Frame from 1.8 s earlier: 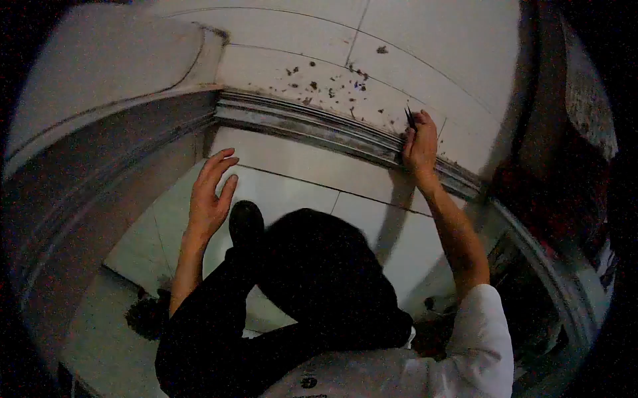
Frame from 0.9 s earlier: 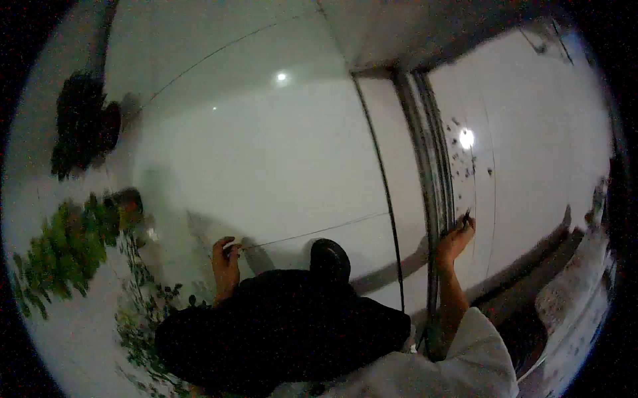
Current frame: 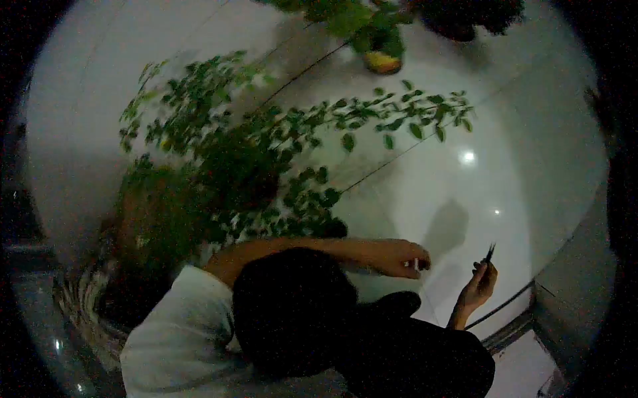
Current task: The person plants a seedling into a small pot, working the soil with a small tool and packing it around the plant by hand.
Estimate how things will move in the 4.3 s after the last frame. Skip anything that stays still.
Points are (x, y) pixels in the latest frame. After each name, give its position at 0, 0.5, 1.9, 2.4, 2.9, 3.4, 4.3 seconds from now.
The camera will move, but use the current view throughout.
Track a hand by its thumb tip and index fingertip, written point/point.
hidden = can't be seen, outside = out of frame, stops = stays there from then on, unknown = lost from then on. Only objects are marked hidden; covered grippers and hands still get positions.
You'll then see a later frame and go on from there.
small dark scissors: (488, 258) (478, 259) (438, 257) (453, 248) hidden hidden hidden
left hand: (419, 278)/(423, 268) (420, 301)/(431, 292) (412, 241)/(423, 229) (449, 257)/(455, 248) (550, 223)/(557, 179) (574, 237)/(599, 215) unknown
right hand: (484, 264)/(485, 261) (474, 266)/(472, 263) (432, 262)/(424, 267) (448, 261)/(440, 262) (478, 333)/(477, 334) (507, 323)/(512, 324) unknown

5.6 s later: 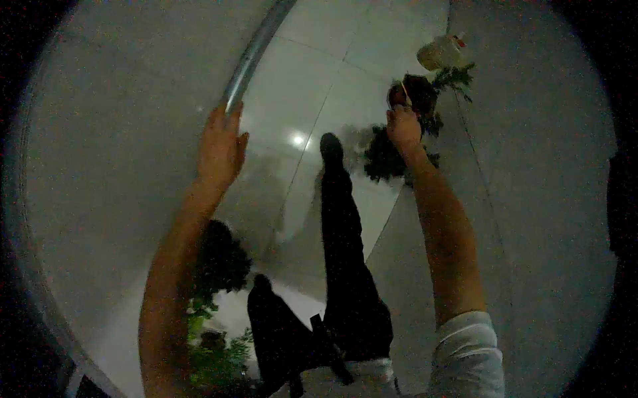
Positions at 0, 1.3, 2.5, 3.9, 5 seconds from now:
flat wooden stick: (406, 95) hidden (247, 328) (236, 304) (214, 307)
left hand: (243, 133)/(237, 104) (317, 161)/(306, 151) (244, 340)/(237, 336) (221, 315)/(217, 311) (215, 317)/(210, 313)
right hand: (389, 110)/(395, 104) (375, 100)/(377, 96) (251, 330)/(252, 325) (237, 304)/(237, 300) (215, 308)/(214, 303)

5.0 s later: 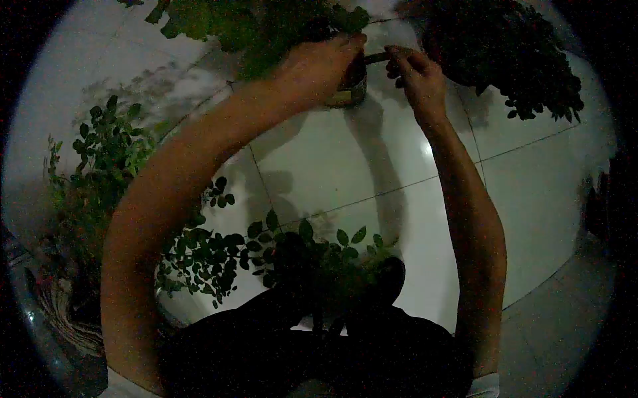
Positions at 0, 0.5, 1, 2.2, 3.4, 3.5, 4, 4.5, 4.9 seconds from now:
flat wooden stick: (378, 58) (382, 62) (371, 59) (365, 61) (367, 61) (367, 61) (371, 79) (370, 66) (370, 63)
left hand: (344, 70)/(359, 47) (343, 80)/(366, 65) (343, 88)/(356, 64) (327, 89)/(333, 72) (334, 90)/(339, 73) (320, 90)/(334, 71) (325, 85)/(338, 68) (340, 99)/(337, 74) (334, 88)/(335, 75)
right hand: (391, 53)/(386, 54) (391, 57)/(392, 56) (376, 54)/(379, 55) (374, 69)/(373, 63) (380, 80)/(372, 70) (378, 74)/(374, 65) (383, 90)/(372, 81) (377, 76)/(375, 70) (378, 67)/(378, 61)

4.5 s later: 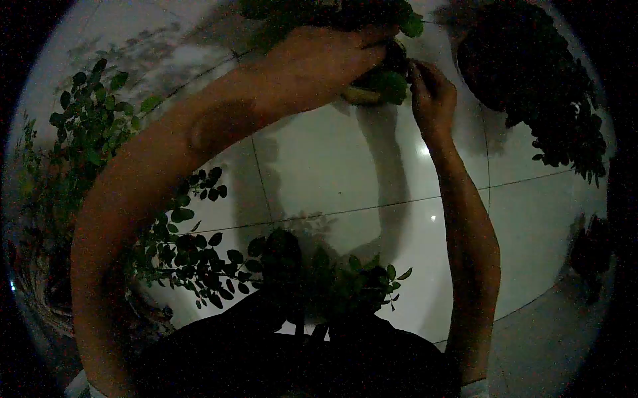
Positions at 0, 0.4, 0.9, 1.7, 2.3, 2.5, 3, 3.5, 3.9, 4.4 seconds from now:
left hand: (374, 86)/(374, 56) (369, 73)/(371, 58) (354, 64)/(378, 52) (347, 68)/(384, 51) (351, 66)/(383, 51) (368, 78)/(391, 57) (394, 82)/(409, 69) (364, 53)/(379, 42) (370, 57)/(381, 46) (368, 58)/(384, 46)
right hand: (412, 68)/(409, 60) (418, 58)/(417, 52) (416, 59)/(412, 51) (410, 58)/(410, 56) (419, 52)/(415, 56) (414, 59)/(412, 62) (422, 58)/(417, 57) (411, 56)/(407, 49) (414, 66)/(408, 58) (412, 63)/(408, 55)

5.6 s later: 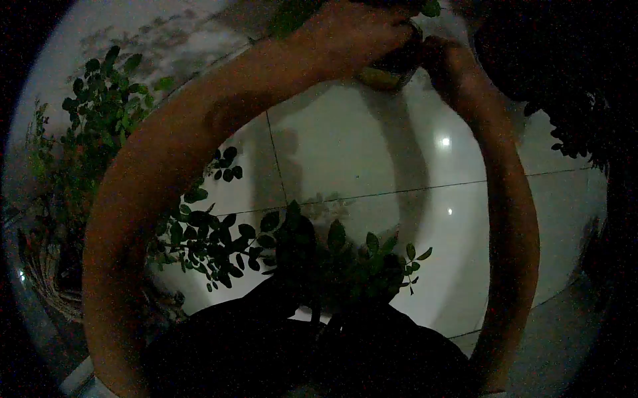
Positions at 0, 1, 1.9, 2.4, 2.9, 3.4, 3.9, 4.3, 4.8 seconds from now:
flat wooden stick: (421, 41) hidden hidden (418, 56) (421, 35) (418, 34) (411, 27) stops
left hand: (375, 47)/(388, 29) (385, 57)/(389, 30) (384, 47)/(386, 32) (390, 53)/(396, 25) (380, 57)/(389, 28) (385, 41)/(379, 30) (374, 45)/(378, 29) (390, 49)/(394, 25) (372, 36)/(389, 22)
right hand: (430, 57)/(420, 51) (427, 65)/(419, 56) (416, 59)/(407, 53) (418, 64)/(416, 58) (426, 42)/(428, 38) (433, 38)/(426, 31) (420, 41)/(412, 31) (428, 51)/(418, 42) (418, 46)/(417, 36)

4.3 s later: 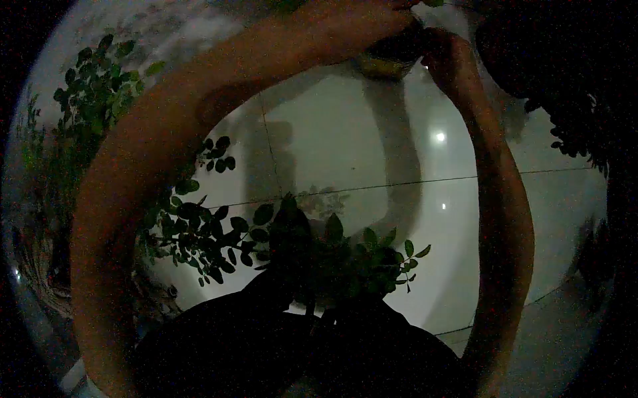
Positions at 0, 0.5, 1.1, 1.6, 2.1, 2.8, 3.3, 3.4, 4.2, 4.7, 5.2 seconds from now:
flat wooden stick: (412, 21) (414, 21) (412, 30) (406, 52) (407, 45) (410, 31) (410, 36) (410, 37) (409, 44) (407, 34) (403, 46)
left hand: (389, 41)/(394, 18) (371, 28)/(389, 15) (379, 28)/(372, 24) (373, 35)/(388, 22) (366, 30)/(370, 22) (358, 35)/(375, 18) (363, 31)/(380, 18) (365, 32)/(382, 20) (351, 32)/(374, 21) (374, 25)/(376, 19) (378, 24)/(390, 14)
right hand: (427, 46)/(417, 36) (417, 40)/(417, 30) (416, 36)/(418, 32) (414, 40)/(412, 43) (403, 55)/(397, 49) (415, 36)/(415, 33) (421, 52)/(409, 37) (416, 57)/(405, 43) (411, 45)/(411, 39) (422, 35)/(411, 30) (414, 59)/(409, 50)

